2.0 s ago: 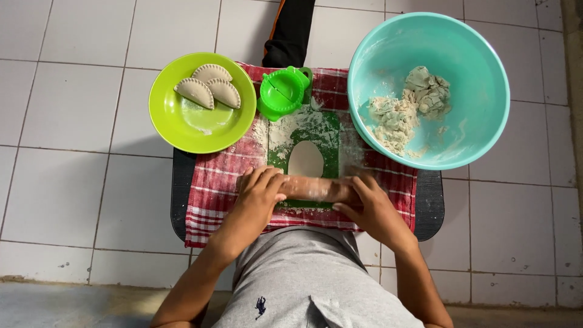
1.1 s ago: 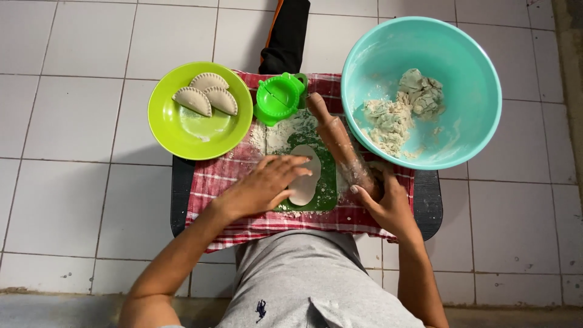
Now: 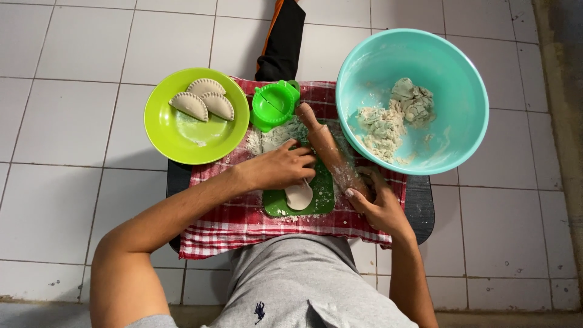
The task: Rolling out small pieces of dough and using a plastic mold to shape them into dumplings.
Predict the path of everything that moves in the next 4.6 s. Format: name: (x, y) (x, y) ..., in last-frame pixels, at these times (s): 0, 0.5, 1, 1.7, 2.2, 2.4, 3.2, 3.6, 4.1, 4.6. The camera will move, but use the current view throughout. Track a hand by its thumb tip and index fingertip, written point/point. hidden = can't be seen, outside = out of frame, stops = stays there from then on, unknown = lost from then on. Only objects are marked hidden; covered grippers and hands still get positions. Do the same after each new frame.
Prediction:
wooden rolling pin: (337, 162) (336, 160) (336, 159) (335, 160) (328, 160) (323, 159) (297, 186) (300, 189) (301, 196) (302, 174)
flattened piece of dough: (299, 189) (298, 193) (305, 190) (298, 188) (300, 189) (302, 189) (288, 178) stops
left hand: (300, 181)/(309, 174) (295, 187)/(305, 182) (300, 179)/(307, 179) (307, 182)/(314, 172) (304, 181)/(306, 171) (306, 182)/(306, 170) (284, 177)/(280, 150) (289, 189)/(288, 161) (290, 212)/(290, 176) (294, 165)/(288, 137)
right hand: (350, 193)/(356, 172) (350, 192)/(356, 172) (350, 191)/(354, 173) (348, 191)/(353, 171) (344, 190)/(352, 166) (341, 190)/(349, 164) (323, 206)/(313, 175) (320, 195)/(318, 169) (320, 211)/(325, 183) (326, 163)/(322, 160)

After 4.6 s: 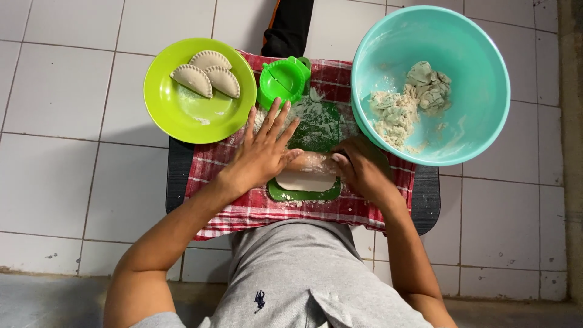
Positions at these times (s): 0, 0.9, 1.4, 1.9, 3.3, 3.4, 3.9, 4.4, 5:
wooden rolling pin: (308, 162) (308, 190) (309, 157) (309, 148) (312, 162) (310, 164) (312, 173) (308, 187) (307, 198)
left hand: (300, 153)/(294, 122) (291, 202)/(297, 165) (304, 150)/(296, 109) (302, 129)/(295, 97) (278, 202)/(281, 183) (283, 173)/(291, 150) (282, 180)/(291, 150) (271, 193)/(283, 177) (272, 205)/(276, 189)
right hand: (335, 152)/(331, 148) (343, 202)/(347, 178) (343, 157)/(341, 143) (347, 147)/(340, 128) (333, 185)/(336, 156) (330, 184)/(332, 155) (329, 189)/(337, 163) (331, 203)/(339, 181) (328, 219)/(334, 189)

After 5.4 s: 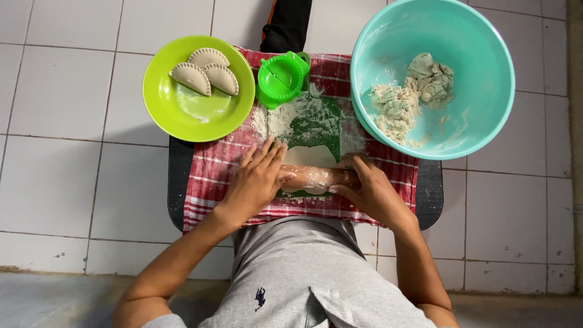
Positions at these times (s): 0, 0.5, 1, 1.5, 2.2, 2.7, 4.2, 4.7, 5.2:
wooden rolling pin: (312, 179) (309, 151) (308, 142) (305, 175) (285, 183) (250, 151) (235, 169) stops
left hand: (291, 173)/(284, 147) (303, 129)/(299, 97) (308, 113)/(309, 77) (294, 183)/(291, 140) (302, 208)/(299, 164) (250, 170)/(240, 143) (279, 151)/(278, 118) (301, 162)/(306, 153) (311, 167)/(309, 162)
right hand: (333, 189)/(339, 164) (342, 140)/(334, 133) (342, 140)/(335, 121) (339, 173)/(335, 162) (318, 185)/(319, 163) (306, 172)/(317, 139) (315, 153)/(314, 142) (317, 164)/(316, 156) (321, 176)/(320, 173)

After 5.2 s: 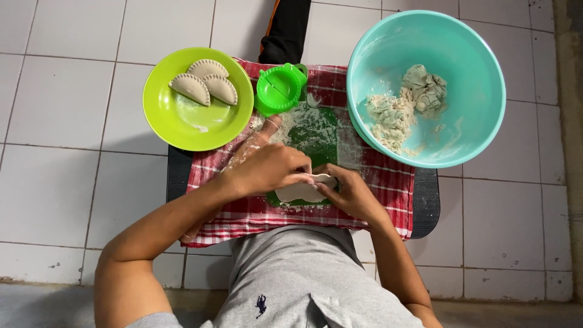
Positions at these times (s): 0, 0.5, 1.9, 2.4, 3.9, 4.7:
flattened piece of dough: (303, 186) (300, 180) (297, 186) (299, 187) (309, 126) (310, 140)
green plastic dumpling mold: (280, 89) (279, 87) (314, 138) (304, 151) stops
left hand: (308, 178)/(306, 173) (288, 106)/(285, 92) (299, 154)/(306, 144) (286, 191)/(292, 182) (301, 125)/(303, 124) (293, 149)/(297, 141)
right hand: (318, 187)/(317, 184) (321, 177)/(316, 169) (309, 182)/(297, 173) (310, 184)/(297, 175) (325, 139)/(313, 132) (327, 155)/(320, 143)

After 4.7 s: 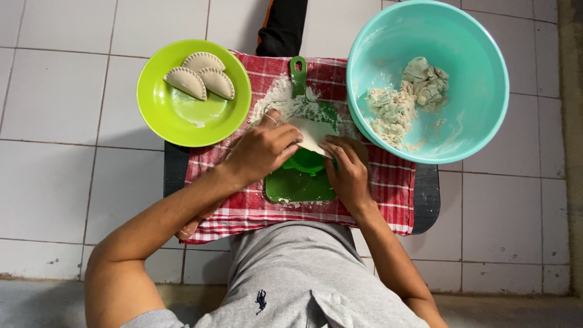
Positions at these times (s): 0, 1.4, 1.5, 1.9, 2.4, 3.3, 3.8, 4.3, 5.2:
flattened piece of dough: (311, 136) (311, 145) (310, 144) (310, 140) (308, 146) stops
left hand: (293, 145)/(297, 137) (305, 127)/(302, 121) (305, 126)/(303, 116) (309, 120)/(307, 115) (307, 127)/(303, 121) (298, 175)/(301, 157) (297, 170)/(297, 164) (297, 179)/(299, 164) (303, 171)/(301, 168)
right hand: (327, 151)/(320, 139) (328, 164)/(323, 156) (327, 163)/(323, 156) (329, 157)/(325, 149) (329, 165)/(324, 157) (325, 178)/(325, 168) (330, 175)/(327, 169) (345, 161)/(344, 150) (344, 157)/(341, 144)

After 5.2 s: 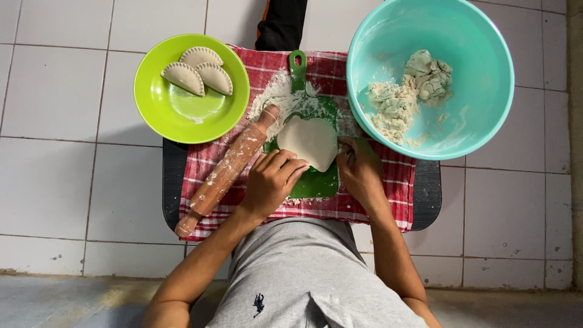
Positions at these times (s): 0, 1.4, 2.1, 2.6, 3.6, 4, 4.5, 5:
flattened piece of dough: (308, 143) (312, 144) (301, 150) (288, 147) hidden hidden hidden hidden
green plastic dumpling mold: (306, 148) (310, 148) (309, 149) (304, 153) (312, 156) (311, 156) stops
left hand: (302, 167)/(301, 164) (312, 173)/(313, 170) (313, 199)/(306, 199) (288, 167)/(292, 160) (285, 169)/(300, 160) (294, 172)/(300, 159) (296, 173)/(301, 162) (303, 181)/(298, 157)
right hand: (344, 154)/(341, 140) (349, 150)/(339, 152) (326, 156)/(327, 164) (302, 175)/(302, 172) (322, 180)/(326, 167) (323, 173)/(325, 164) stops

